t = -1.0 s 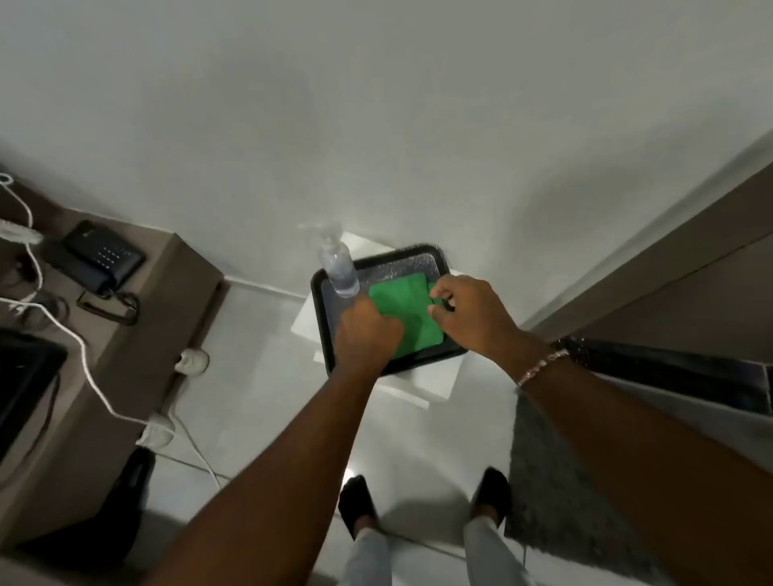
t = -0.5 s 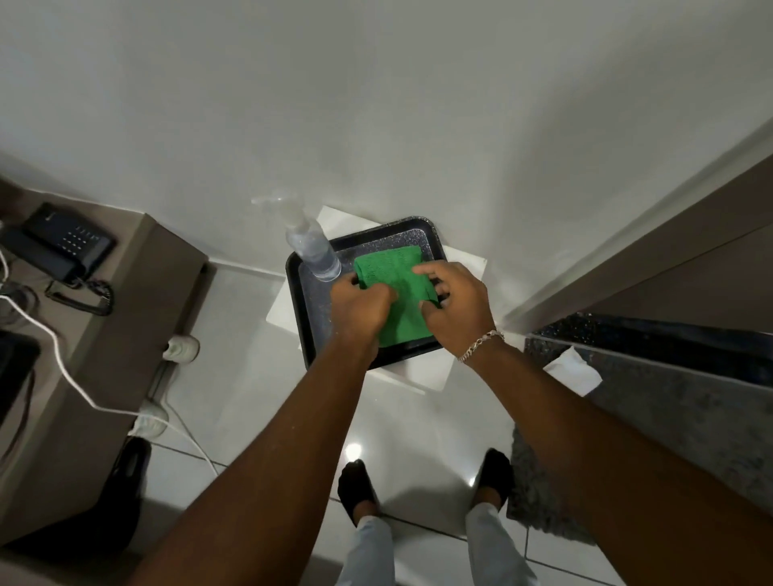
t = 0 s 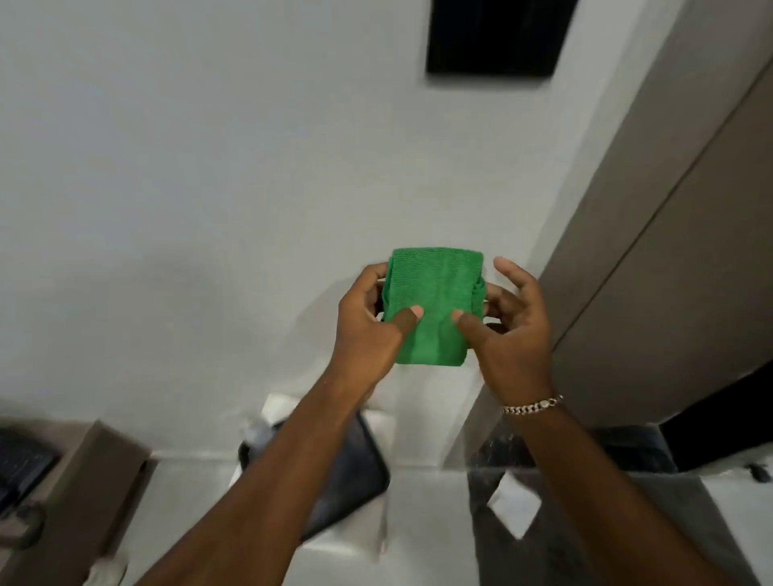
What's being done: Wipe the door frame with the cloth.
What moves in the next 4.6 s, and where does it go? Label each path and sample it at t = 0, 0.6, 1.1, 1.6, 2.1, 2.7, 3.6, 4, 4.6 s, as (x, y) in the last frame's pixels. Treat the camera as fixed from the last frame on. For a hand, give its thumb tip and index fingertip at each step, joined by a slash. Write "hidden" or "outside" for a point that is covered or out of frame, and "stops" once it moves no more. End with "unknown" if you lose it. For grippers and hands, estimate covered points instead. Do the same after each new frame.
folded green cloth: (434, 304) outside outside outside outside outside hidden hidden hidden
left hand: (416, 313)/(406, 275) outside outside unknown
right hand: (456, 319)/(493, 266) outside outside outside outside outside unknown

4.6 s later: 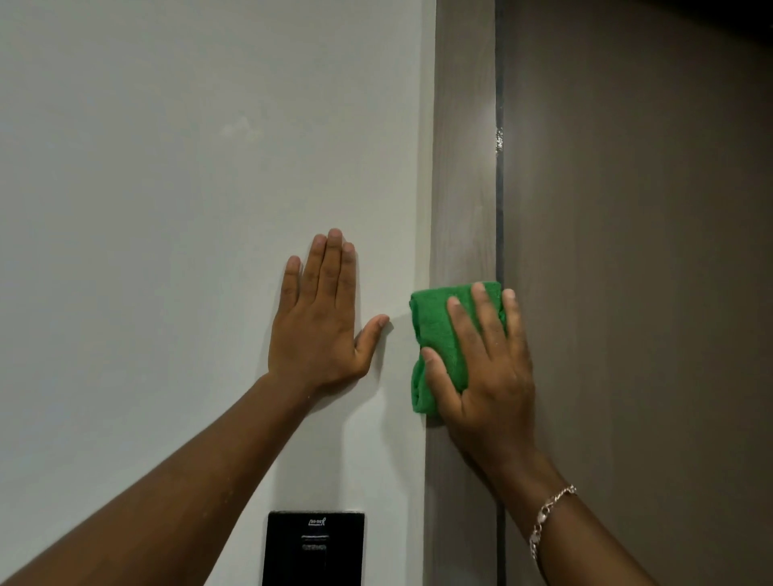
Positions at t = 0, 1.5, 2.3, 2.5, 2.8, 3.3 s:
folded green cloth: (457, 347) (459, 414) (454, 553) (453, 576) outside outside
left hand: (380, 313)/(341, 246) (379, 317)/(332, 251) (388, 458)/(358, 380) outside/(435, 552) outside outside
right hand: (431, 349)/(458, 300) (435, 404)/(487, 343) (428, 570)/(471, 483) outside/(487, 515) outside outside

